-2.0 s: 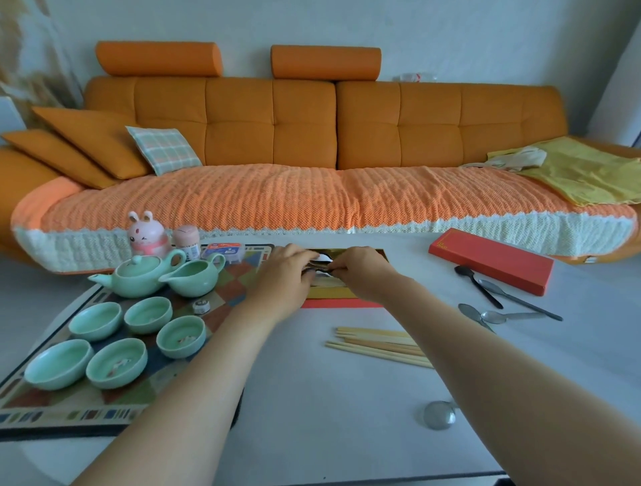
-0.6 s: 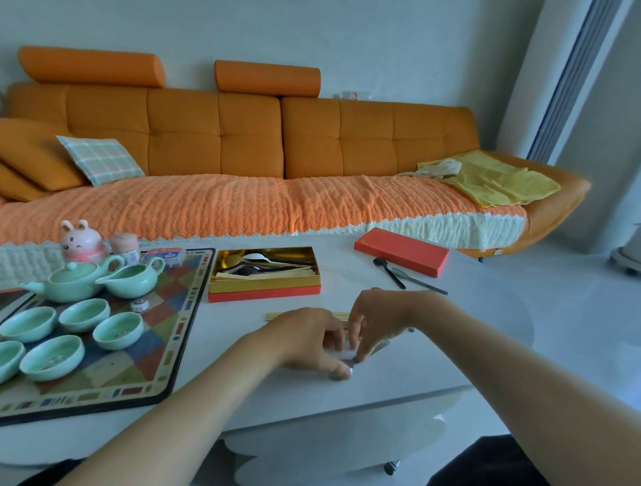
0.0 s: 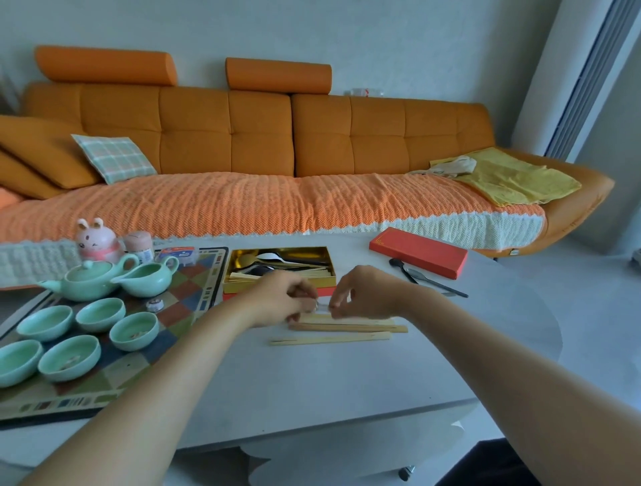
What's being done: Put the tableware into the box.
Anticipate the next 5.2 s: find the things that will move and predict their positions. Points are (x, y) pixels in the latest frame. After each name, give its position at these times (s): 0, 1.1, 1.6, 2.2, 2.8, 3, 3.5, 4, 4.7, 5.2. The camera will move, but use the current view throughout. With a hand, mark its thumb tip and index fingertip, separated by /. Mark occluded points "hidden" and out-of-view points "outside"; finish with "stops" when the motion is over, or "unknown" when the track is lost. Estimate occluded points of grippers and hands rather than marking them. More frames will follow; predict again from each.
round steel spoon: (322, 304) (295, 264) hidden hidden hidden hidden hidden hidden hidden hidden
small silver utensil: (426, 294) (426, 294) hidden hidden (388, 298) (376, 285) (305, 260) (295, 264) hidden hidden
grey spoon: (397, 310) (397, 310) (397, 310) (397, 310) (397, 310) (397, 310) (397, 310) (397, 310) (397, 310) (361, 307)
left hand: (315, 303)/(316, 299) (296, 278)/(292, 261) (359, 279)/(360, 264) (380, 301)/(394, 298) (390, 296)/(390, 285) (367, 276)/(374, 272) (282, 254)/(293, 246) (288, 265)/(288, 259) (338, 282)/(345, 280) (358, 300)/(363, 287)
right hand: (330, 312)/(327, 310) (315, 261)/(300, 265) (400, 274)/(381, 271) (397, 302)/(388, 304) (400, 294)/(386, 293) (386, 284)/(377, 282) (332, 254)/(319, 256) (316, 255)/(303, 258) (361, 281)/(354, 288) (360, 306)/(365, 307)

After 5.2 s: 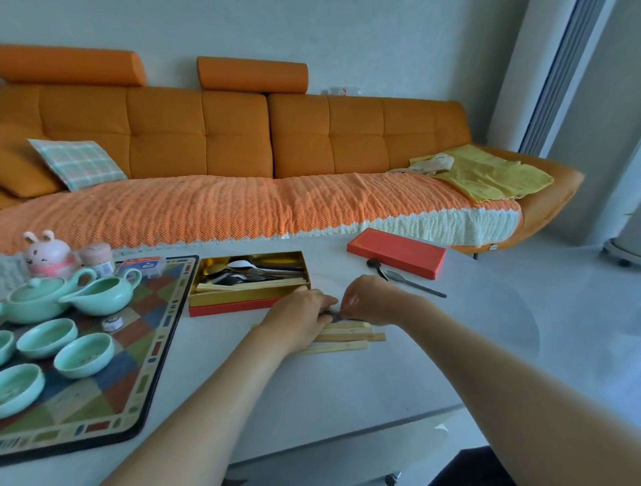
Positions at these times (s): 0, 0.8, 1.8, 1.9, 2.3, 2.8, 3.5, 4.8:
grey spoon: (337, 316) (281, 264) (262, 270) (266, 268) hidden hidden hidden hidden
grey fork: (416, 285) (416, 285) (416, 285) (416, 285) (416, 285) (393, 287) (361, 289) (268, 271)
left hand: (333, 308)/(339, 293) (264, 251)/(266, 245) (256, 268)/(253, 255) (258, 267)/(257, 252) (326, 267)/(329, 256) (352, 282)/(362, 265) (363, 284)/(370, 283) (259, 268)/(253, 250)
right hand: (337, 313)/(342, 313) (306, 261)/(292, 259) (284, 268)/(265, 270) (292, 263)/(273, 261) (367, 273)/(363, 263) (382, 291)/(360, 287) (376, 281)/(366, 285) (294, 256)/(279, 260)

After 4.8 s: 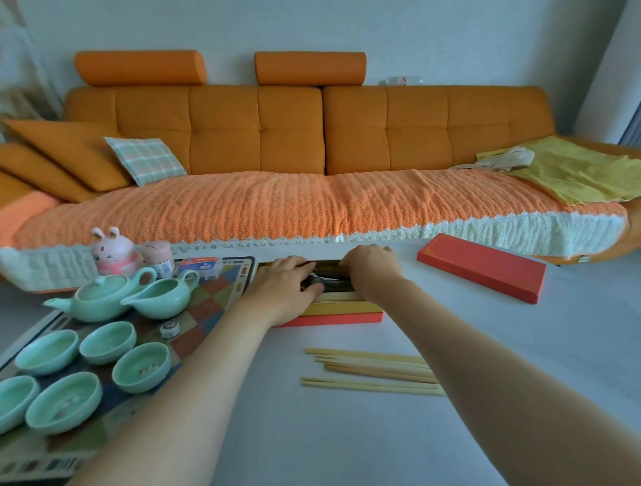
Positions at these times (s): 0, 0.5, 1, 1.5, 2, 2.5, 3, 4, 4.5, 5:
black spoon: (470, 305) (470, 305) (470, 305) (399, 286) (345, 262) (323, 277) (324, 286) hidden hidden hidden
pale wooden chopsticks: (368, 355) (368, 355) (368, 355) (368, 355) (368, 355) (368, 355) (368, 355) (344, 348) (312, 283) (309, 296)
left hand: (323, 278)/(314, 256) (323, 272)/(316, 253) (388, 303)/(393, 280) (387, 285)/(391, 267) (314, 245)/(317, 242) (302, 277)/(303, 265) (311, 287)/(312, 266) (321, 340)/(324, 343) (276, 285)/(283, 281) (290, 318)/(289, 283)
right hand: (360, 266)/(343, 269) (370, 259)/(344, 259) (406, 312)/(414, 301) (396, 292)/(393, 288) (366, 269)/(354, 262) (364, 271)/(340, 270) (359, 276)/(334, 278) (369, 349)/(359, 348) (353, 273)/(335, 276) (340, 289)/(322, 290)

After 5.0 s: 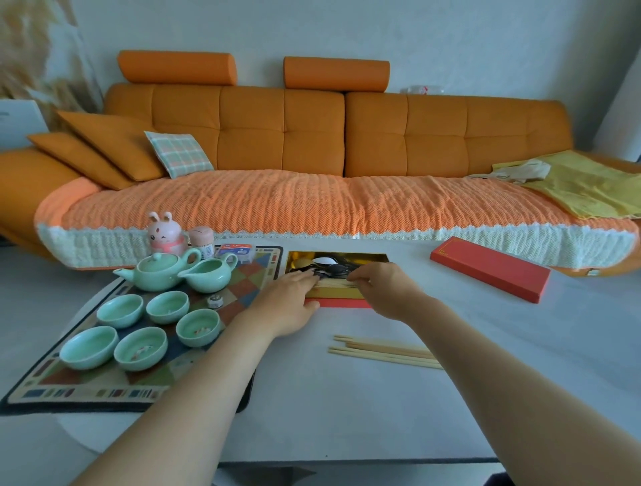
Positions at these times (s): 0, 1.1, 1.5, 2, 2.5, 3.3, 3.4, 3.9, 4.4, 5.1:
pale wooden chopsticks: (389, 344) (362, 339) (345, 286) (333, 278) (337, 283) hidden hidden hidden hidden hidden
brown wooden chopsticks: (399, 352) (399, 352) (399, 352) (399, 352) (399, 352) (402, 344) (400, 343) (361, 318) (335, 275) (345, 281)
left hand: (319, 298)/(319, 269) (360, 335)/(363, 336) (310, 268)/(314, 269) (306, 266)/(309, 267) (320, 286)/(327, 275) (376, 340)/(378, 335) (374, 340)/(378, 335) (343, 311)/(349, 313) (317, 280)/(323, 257) (336, 295)/(336, 267)
right hand: (363, 276)/(347, 277) (373, 349)/(368, 338) (375, 288)/(361, 291) (360, 273)/(347, 273) (360, 284)/(344, 283) (383, 348)/(384, 345) (383, 346)/(382, 346) (368, 313)/(362, 321) (363, 268)/(347, 270) (369, 285)/(351, 276)

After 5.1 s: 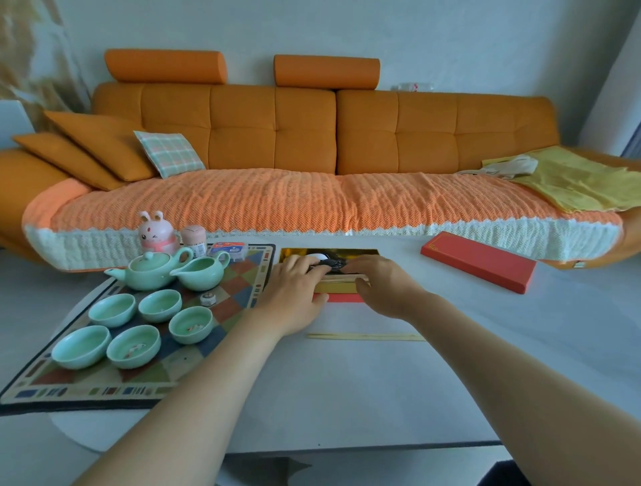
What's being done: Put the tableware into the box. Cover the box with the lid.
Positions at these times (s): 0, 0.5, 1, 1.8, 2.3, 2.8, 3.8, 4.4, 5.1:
red box lid: (478, 261) (478, 261) (478, 261) (478, 261) (478, 261) (478, 261) (486, 254) (385, 247) (350, 267)
pale wooden chopsticks: (368, 337) (366, 340) (355, 311) (334, 272) hidden hidden hidden hidden hidden
left hand: (328, 290)/(328, 262) (360, 340)/(357, 334) (340, 307)/(346, 306) (321, 284)/(317, 263) (326, 290)/(313, 256) (374, 284)/(359, 247) (458, 244)/(438, 230) (357, 251)/(341, 232) (313, 281)/(304, 266)
right hand: (361, 279)/(343, 271) (370, 338)/(368, 334) (371, 309)/(360, 309) (361, 261)/(344, 257) (351, 283)/(342, 268) (397, 281)/(384, 258) (502, 283)/(500, 256) (408, 274)/(406, 249) (389, 290)/(376, 265)

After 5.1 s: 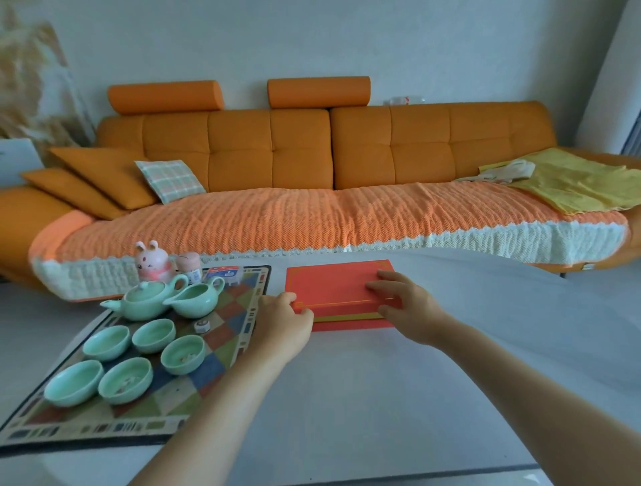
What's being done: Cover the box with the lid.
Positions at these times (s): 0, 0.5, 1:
left hand: (303, 304)/(294, 288) (319, 286)/(309, 265) (318, 287)/(306, 268)
right hand: (382, 309)/(367, 284) (364, 288)/(369, 266) (361, 288)/(367, 266)

